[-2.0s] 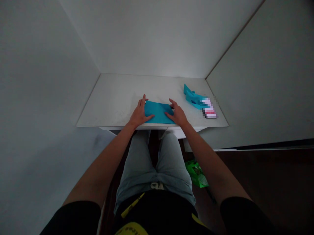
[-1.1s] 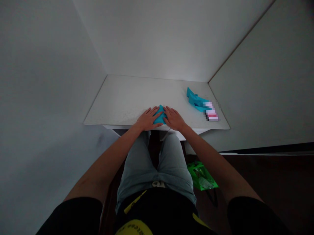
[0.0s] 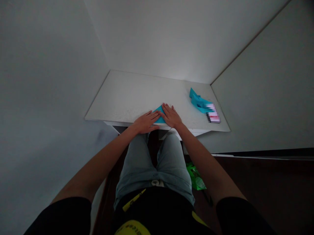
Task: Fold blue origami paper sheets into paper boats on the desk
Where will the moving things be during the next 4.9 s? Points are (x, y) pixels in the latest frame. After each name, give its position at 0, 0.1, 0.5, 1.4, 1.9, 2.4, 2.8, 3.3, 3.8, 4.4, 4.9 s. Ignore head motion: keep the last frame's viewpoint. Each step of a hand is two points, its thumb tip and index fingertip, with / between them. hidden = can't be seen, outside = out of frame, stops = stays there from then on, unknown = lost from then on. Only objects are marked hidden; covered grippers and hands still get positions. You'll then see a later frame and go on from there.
blue origami paper sheet / boat: (160, 116) (159, 116) (164, 118) (164, 117) (163, 120) (165, 117) (164, 117) (164, 119) (165, 123) stops
left hand: (159, 127)/(161, 115) (155, 126)/(158, 115) (155, 125)/(157, 115) (162, 129)/(162, 116) (150, 123)/(152, 121) (151, 114)/(150, 113) (150, 116)/(154, 111) (149, 116)/(153, 113) (150, 124)/(152, 121) (148, 125)/(153, 124) (153, 123)/(151, 116)
right hand: (160, 113)/(160, 105) (160, 115)/(159, 107) (171, 128)/(169, 118) (166, 129)/(165, 117) (175, 126)/(175, 125) (176, 117)/(176, 115) (176, 115)/(177, 112) (177, 123)/(174, 117) (178, 124)/(175, 123) (176, 122)/(176, 122) (176, 122)/(174, 114)

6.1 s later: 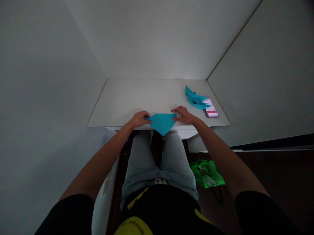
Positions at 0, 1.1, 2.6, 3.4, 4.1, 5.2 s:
blue origami paper sheet / boat: (162, 123) (160, 122) (160, 113) (161, 113) (163, 113) (166, 110)
left hand: (151, 122)/(148, 119) (149, 126)/(155, 118) (152, 121)/(150, 120) (151, 119)/(154, 117) (161, 119)/(160, 112) (166, 112)/(164, 110)
right hand: (172, 119)/(171, 112) (156, 131)/(154, 120) (171, 117)/(171, 117) (169, 118)/(170, 115) (169, 117)/(170, 114) (172, 113)/(171, 113)

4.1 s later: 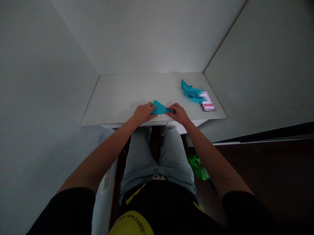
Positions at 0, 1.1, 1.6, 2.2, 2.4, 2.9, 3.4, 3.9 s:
blue origami paper sheet / boat: (159, 108) (162, 106) (164, 106) (163, 106) (166, 107) (166, 109) stops
left hand: (156, 115)/(155, 108) (162, 107)/(160, 106) (161, 110)/(159, 110) (160, 107)/(160, 107) (161, 104)/(161, 103) (165, 105)/(162, 98) (158, 106)/(162, 105) (160, 116)/(162, 104)
right hand: (165, 113)/(166, 109) (167, 108)/(167, 109) (165, 109)/(171, 101) (162, 108)/(162, 107) (165, 106)/(164, 105) (165, 106)/(166, 104) (163, 108)/(166, 102) (165, 109)/(166, 103)

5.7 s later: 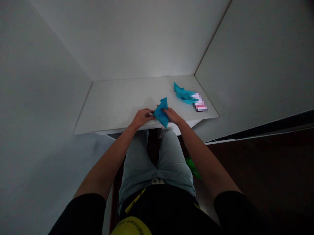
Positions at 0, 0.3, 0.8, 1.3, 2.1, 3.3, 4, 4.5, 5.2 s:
blue origami paper sheet / boat: (161, 113) (160, 111) (157, 106) (154, 111) (151, 113) (152, 115) (151, 115) (150, 113) (152, 112)
left hand: (156, 117)/(155, 114) (157, 117)/(152, 117) (157, 114)/(151, 116) (148, 110)/(146, 110) (149, 117)/(146, 107) (143, 116)/(146, 114) (149, 120)/(143, 112) (148, 119)/(143, 115) (145, 114)/(146, 112)

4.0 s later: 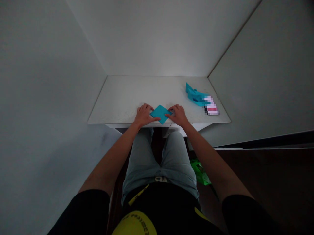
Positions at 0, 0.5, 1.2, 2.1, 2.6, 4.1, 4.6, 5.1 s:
blue origami paper sheet / boat: (161, 114) (160, 112) (162, 110) (164, 111) (161, 109) (162, 106) (155, 108) (155, 104)
left hand: (158, 119)/(153, 110) (157, 117)/(153, 113) (155, 111)/(157, 110) (157, 113)/(157, 113) (157, 113)/(161, 108) (154, 111)/(155, 112) (151, 110)/(154, 107) (154, 108)/(148, 105)
right hand: (164, 115)/(168, 110) (164, 117)/(167, 112) (170, 111)/(168, 107) (168, 112)/(168, 112) (161, 117)/(160, 108) (161, 108)/(168, 96) (159, 112)/(156, 107) (158, 108)/(159, 109)

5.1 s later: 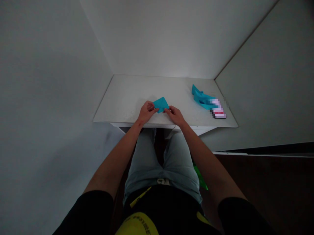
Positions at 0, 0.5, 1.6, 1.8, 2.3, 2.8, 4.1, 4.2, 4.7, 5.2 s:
blue origami paper sheet / boat: (161, 105) (162, 111) (163, 109) (164, 109) (163, 109) (165, 111) (211, 97) (210, 97) (212, 99) (211, 100)
left hand: (159, 109)/(153, 105) (160, 108)/(160, 110) (156, 108)/(154, 101) (160, 112)/(160, 104) (152, 108)/(150, 102) (155, 111)/(156, 104) (154, 110)/(149, 102) (154, 110)/(149, 102) (148, 109)/(154, 105) (148, 108)/(152, 104)
right hand: (164, 109)/(164, 110) (164, 108)/(165, 113) (171, 107)/(174, 103) (168, 110)/(168, 102) (171, 113)/(174, 105) (174, 113)/(172, 111) (206, 102)/(206, 102) (205, 101)/(206, 100) (183, 109)/(182, 106) (191, 104)/(195, 97)

